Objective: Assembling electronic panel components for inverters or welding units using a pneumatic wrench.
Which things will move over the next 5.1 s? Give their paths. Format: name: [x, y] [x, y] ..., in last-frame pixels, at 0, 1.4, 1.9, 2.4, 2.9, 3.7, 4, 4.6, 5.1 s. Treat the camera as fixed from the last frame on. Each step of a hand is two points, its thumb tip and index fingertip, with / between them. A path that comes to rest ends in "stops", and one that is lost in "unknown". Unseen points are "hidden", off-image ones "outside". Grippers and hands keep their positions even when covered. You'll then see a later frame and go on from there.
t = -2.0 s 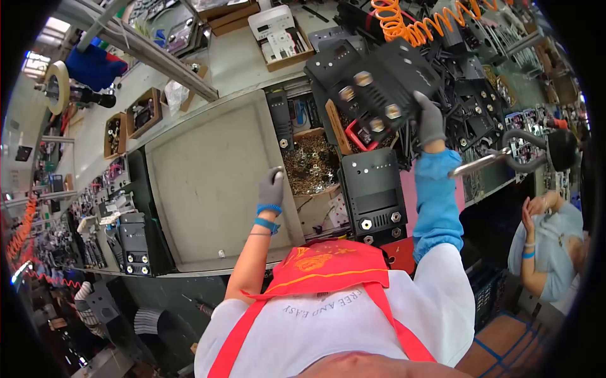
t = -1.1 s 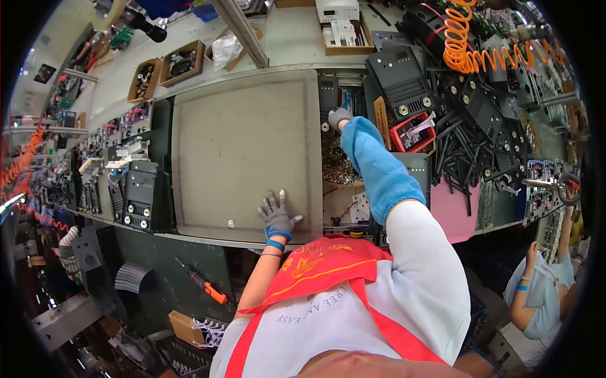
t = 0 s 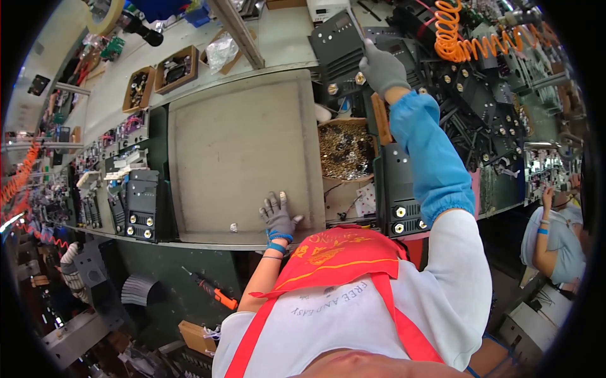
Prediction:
black panel with brass terminals: hidden [164, 184] [173, 187] [176, 186] [179, 184] [165, 186] [171, 189] [266, 182] [308, 183]
black panel with brass terminals: [341, 52] [441, 81] stops
right hand: [366, 61]/[366, 44] [272, 214]/[272, 206] [262, 227]/[266, 217] [242, 233]/[247, 223] [187, 203]/[190, 206] [190, 204]/[186, 207] [200, 206]/[196, 209] [299, 198]/[304, 176] [329, 203]/[340, 182]

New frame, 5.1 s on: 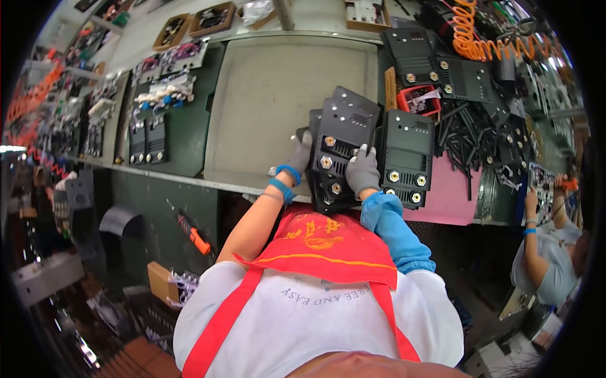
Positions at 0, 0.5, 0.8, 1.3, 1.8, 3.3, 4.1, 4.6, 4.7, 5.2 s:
red and chrome pneumatic ratchet wrench: hidden hidden hidden outside [352, 165] [406, 202] [326, 185] [268, 169] [255, 163] [228, 159]
black panel with brass terminals: [348, 123] [366, 110] [371, 90] [371, 90] [371, 90] [277, 61] [236, 140] [202, 141] [201, 145] [187, 150]
black panel with brass terminals: hidden hidden hidden hidden hidden [287, 86] [269, 120] [244, 122] stops
black panel with brass terminals: hidden hidden hidden hidden hidden [319, 105] [275, 120] stops
left hand: [307, 133]/[292, 139] [333, 75]/[312, 56] outside outside [334, 165]/[330, 154] [269, 82]/[271, 82] [226, 154]/[221, 147] [200, 150]/[200, 143] [197, 152]/[197, 149] [188, 162]/[190, 166]
right hand: [353, 158]/[366, 143] [357, 157]/[355, 141] [360, 161]/[360, 148] [362, 171]/[364, 154] [362, 165]/[370, 131] [391, 234]/[394, 228] [325, 216]/[331, 208] [268, 198]/[276, 190] [258, 191]/[266, 182] [238, 180]/[245, 169]

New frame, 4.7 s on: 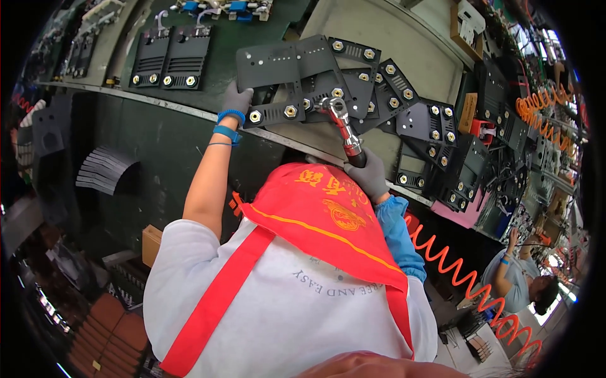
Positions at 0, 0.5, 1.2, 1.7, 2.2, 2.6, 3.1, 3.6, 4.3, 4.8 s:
red and chrome pneumatic ratchet wrench: [347, 130] [304, 112] [291, 96] [296, 99] [298, 106] [279, 121] [285, 125] [286, 129] [370, 103] [362, 114]
black panel with brass terminals: [270, 83] [241, 82] [235, 86] [238, 88] [245, 89] [251, 85] [251, 88] [258, 93] [258, 84] [247, 83]
left hand: [251, 88]/[249, 84] [227, 98]/[225, 103] [221, 97]/[222, 106] [225, 100]/[228, 109] [227, 98]/[231, 108] [232, 97]/[232, 106] [233, 98]/[233, 108] [237, 99]/[236, 109] [252, 67]/[237, 67] [296, 72]/[290, 72]
right hand: [347, 165]/[353, 155] [317, 143]/[322, 130] [306, 122]/[312, 115] [311, 125]/[318, 122] [319, 129]/[326, 124] [301, 141]/[308, 133] [304, 144]/[313, 137] [306, 146]/[312, 139] [371, 136]/[379, 135] [367, 143]/[373, 140]

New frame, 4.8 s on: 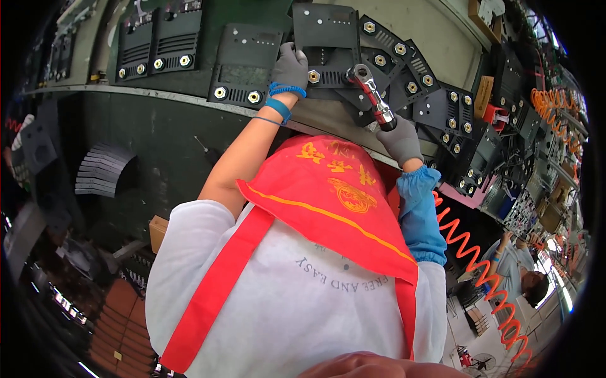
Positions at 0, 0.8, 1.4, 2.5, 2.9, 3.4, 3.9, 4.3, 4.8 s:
red and chrome pneumatic ratchet wrench: [374, 96] [363, 103] [348, 89] [349, 96] [342, 98] [376, 102] [410, 134] [413, 153] [395, 141]
black panel with brass terminals: [327, 45] [333, 48] [333, 39] [335, 41] [336, 46] [245, 44] [230, 44] stops
black panel with brass terminals: [379, 45] [379, 45] [379, 45] [379, 45] [379, 45] [379, 45] [351, 57] [351, 52] [335, 19]
left hand: [300, 50]/[292, 50] [301, 42]/[292, 48] [310, 37]/[306, 46] [312, 47]/[311, 53] [306, 52]/[304, 57] [215, 50]/[212, 44] [376, 79]/[373, 62] [333, 79]/[351, 75] [339, 45]/[343, 60]
right hand: [380, 129]/[385, 124] [372, 134]/[377, 130] [349, 127]/[357, 120] [352, 128]/[357, 123] [350, 129]/[357, 122] [370, 142]/[373, 132] [390, 165]/[393, 165] [392, 178]/[394, 178] [381, 171]/[385, 166]

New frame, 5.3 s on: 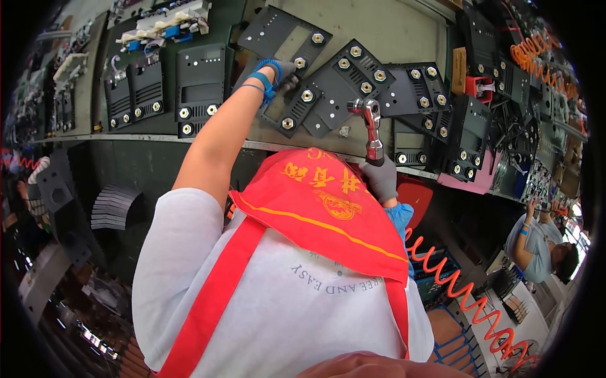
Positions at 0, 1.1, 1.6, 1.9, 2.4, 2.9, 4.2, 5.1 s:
red and chrome pneumatic ratchet wrench: [373, 130] [342, 72] [345, 72] [344, 72] [347, 73] [323, 86] [326, 94] [381, 140]
black panel with brass terminals: [284, 40] [287, 49] [290, 50] [292, 50] [290, 51] [297, 47] [296, 47] [293, 29]
left hand: [296, 68]/[295, 79] [285, 71]/[292, 89] [285, 71]/[294, 90] [288, 72]/[296, 91] [288, 72]/[297, 91] [292, 74]/[295, 87] [293, 71]/[294, 84] [307, 65]/[302, 41]
right hand: [364, 163]/[367, 160] [348, 101]/[358, 101] [350, 104]/[359, 102] [348, 103]/[358, 102] [353, 103]/[362, 102] [336, 114]/[345, 112] [333, 120]/[345, 116] [367, 170]/[373, 169]

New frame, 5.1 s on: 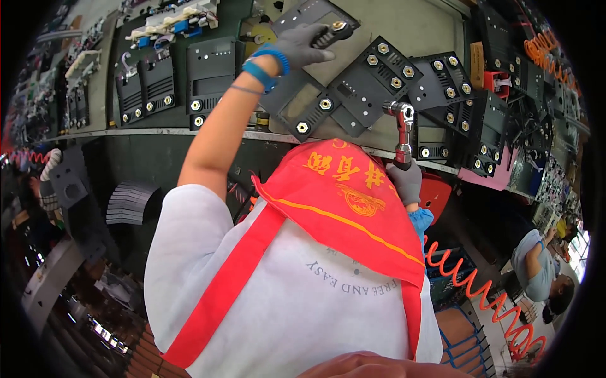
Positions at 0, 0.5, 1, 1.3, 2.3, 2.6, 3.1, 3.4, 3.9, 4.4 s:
red and chrome pneumatic ratchet wrench: [404, 134] [387, 132] [384, 143] [367, 130] [353, 114] [353, 114] [331, 123] [333, 121] [337, 119] [330, 119]
black panel with brass terminals: [314, 21] [212, 78] stops
black panel with brass terminals: [297, 96] [297, 96] [297, 96] [292, 93] [290, 86] [289, 84] [297, 81] [293, 77] stops
left hand: [330, 57]/[323, 33] [216, 124]/[218, 100] [269, 122]/[261, 120] [282, 109]/[273, 108] [278, 92]/[278, 97] [278, 89]/[278, 96] [281, 88]/[281, 92] [279, 86]/[281, 89] [282, 84]/[282, 84] [277, 84]/[276, 85]
right hand: [391, 164]/[396, 163] [382, 163]/[389, 159] [379, 174]/[385, 168] [367, 160]/[374, 154] [354, 147]/[358, 144] [354, 147]/[360, 143] [343, 150]/[350, 138] [341, 149]/[349, 140] [342, 147]/[352, 139] [341, 142]/[351, 134]

